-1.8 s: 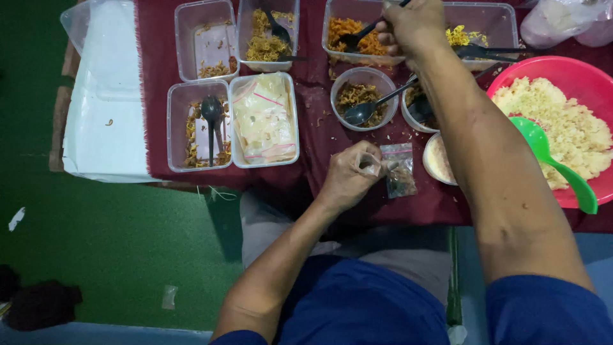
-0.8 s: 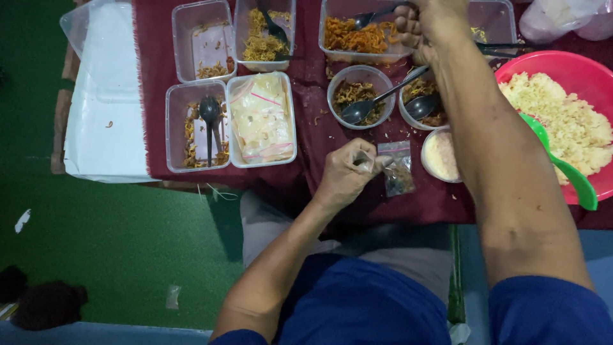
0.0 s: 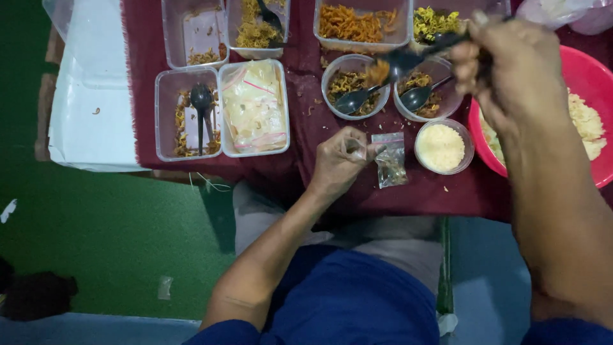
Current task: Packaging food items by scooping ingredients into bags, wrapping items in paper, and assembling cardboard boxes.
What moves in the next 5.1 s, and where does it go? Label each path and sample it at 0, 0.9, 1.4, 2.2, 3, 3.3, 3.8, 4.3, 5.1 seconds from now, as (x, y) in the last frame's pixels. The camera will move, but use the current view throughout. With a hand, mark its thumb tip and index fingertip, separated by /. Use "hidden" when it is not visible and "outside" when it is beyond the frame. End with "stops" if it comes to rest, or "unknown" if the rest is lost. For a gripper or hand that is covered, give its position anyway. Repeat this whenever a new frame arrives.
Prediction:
black plastic spork: (433, 48) (405, 131) (395, 150) (406, 23) (365, 9) (367, 15) (360, 19) stops
right hand: (470, 19)/(466, 33) (426, 117)/(424, 120) (399, 157)/(399, 144) (428, 5)/(422, 8) outside/(372, 1) outside/(381, 3) outside outside outside

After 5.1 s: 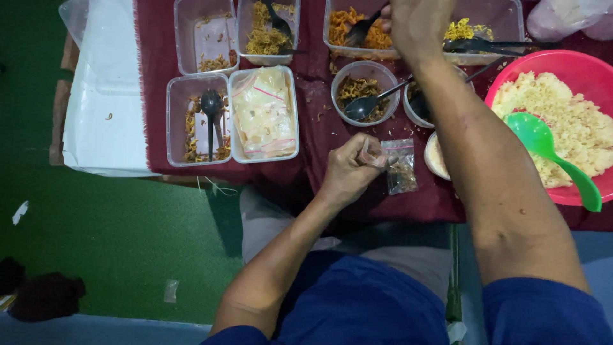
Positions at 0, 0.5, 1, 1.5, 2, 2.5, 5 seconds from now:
black plastic spork: (372, 20) (371, 24) (369, 30) (372, 28) (384, 21) (395, 15) hidden
right hand: outside/(387, 1) outside (393, 5)/(392, 14) (398, 3)/(396, 12) unknown

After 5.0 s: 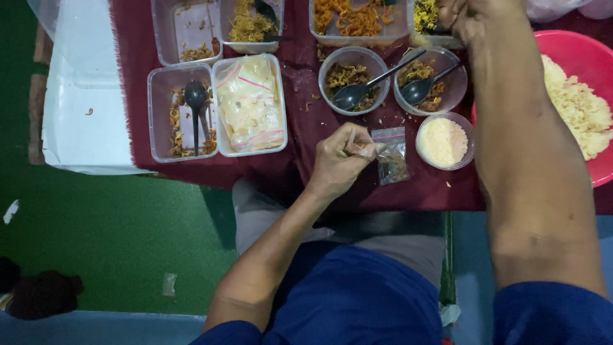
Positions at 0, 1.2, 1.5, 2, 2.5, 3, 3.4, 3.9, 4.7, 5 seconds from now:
black plastic spork: hidden (423, 93) (419, 93) (404, 100) (378, 132) (384, 134) (394, 122) outside outside outside

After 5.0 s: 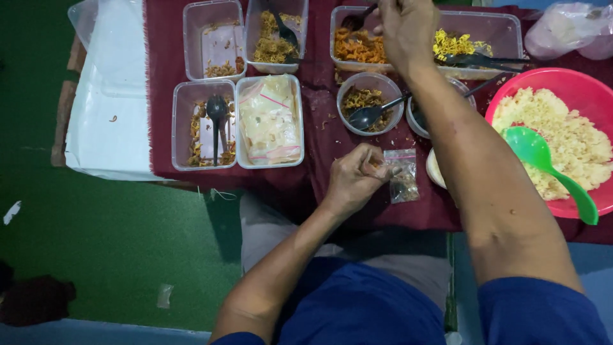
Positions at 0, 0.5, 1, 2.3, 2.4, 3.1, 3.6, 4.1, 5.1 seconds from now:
black plastic spork: (367, 12) (371, 25) (371, 29) (375, 32) (376, 31) (383, 28) (400, 24) (420, 32) (417, 121)
small clear zip bag: (375, 166) (376, 166) (373, 164) (374, 165) (375, 163) (374, 164) (371, 163) (367, 160) (365, 157)
left hand: (397, 169)/(381, 165) (397, 169)/(380, 163) (395, 167)/(379, 161) (396, 166)/(381, 164) (396, 167)/(381, 163) (396, 166)/(382, 163) (393, 163)/(382, 163) (390, 157)/(377, 160) (386, 159)/(376, 152)
right hand: outside outside/(392, 6) outside/(391, 20) (400, 2)/(395, 19) (395, 5)/(395, 20) outside/(404, 20) (429, 1)/(421, 20) (458, 14)/(446, 26) (452, 94)/(446, 117)

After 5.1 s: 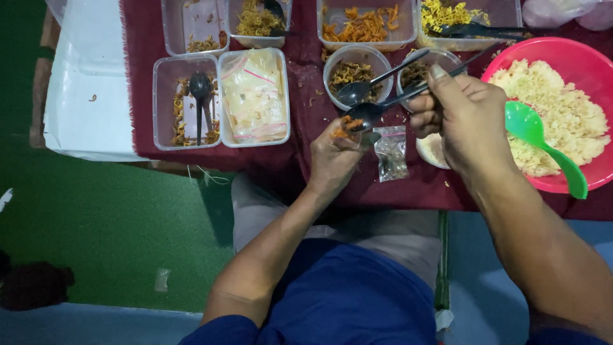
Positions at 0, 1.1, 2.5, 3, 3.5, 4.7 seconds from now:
black plastic spork: (399, 99) (388, 134) (395, 128) outside (394, 22) (394, 22)
small clear zip bag: (349, 138) (358, 142) (358, 143) (359, 144) (357, 143) (378, 138)
left hand: (370, 139)/(360, 132) (381, 146)/(366, 135) (378, 149)/(367, 138) (375, 151)/(367, 144) (381, 150)/(366, 144) (376, 159)/(369, 130)
right hand: (433, 69)/(428, 94) (386, 129)/(396, 129) (413, 119)/(416, 116) outside outside (401, 143)/(398, 144)

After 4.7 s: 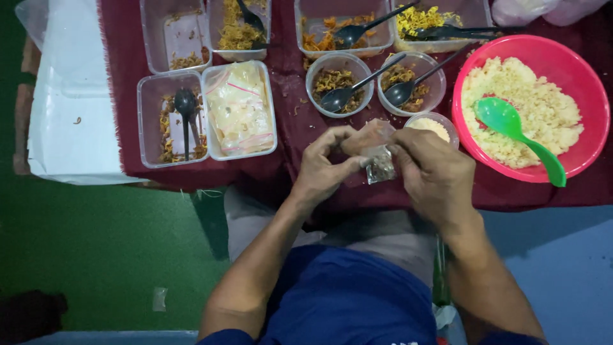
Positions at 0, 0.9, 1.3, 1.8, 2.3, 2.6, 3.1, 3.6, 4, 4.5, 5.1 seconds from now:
small clear zip bag: (367, 140) (365, 174) (354, 170) (354, 176) (352, 166) (350, 155) (345, 148) (344, 155) stops
left hand: (367, 161)/(358, 132) (362, 173)/(364, 146) (353, 156)/(356, 156) (351, 161)/(351, 152) (340, 159)/(335, 149) (345, 166)/(342, 152) (348, 166)/(346, 154) (343, 179)/(334, 163) (294, 234)/(288, 222) (320, 187)/(312, 194) (339, 144)/(325, 122)
right hand: (390, 143)/(387, 144) (387, 175)/(387, 171) (373, 175)/(382, 146) (361, 164)/(355, 160) (365, 152)/(364, 149) (363, 156)/(367, 140) (352, 173)/(353, 156) (350, 191)/(354, 171) (365, 239)/(363, 226) (376, 204)/(374, 194) (388, 131)/(389, 129)

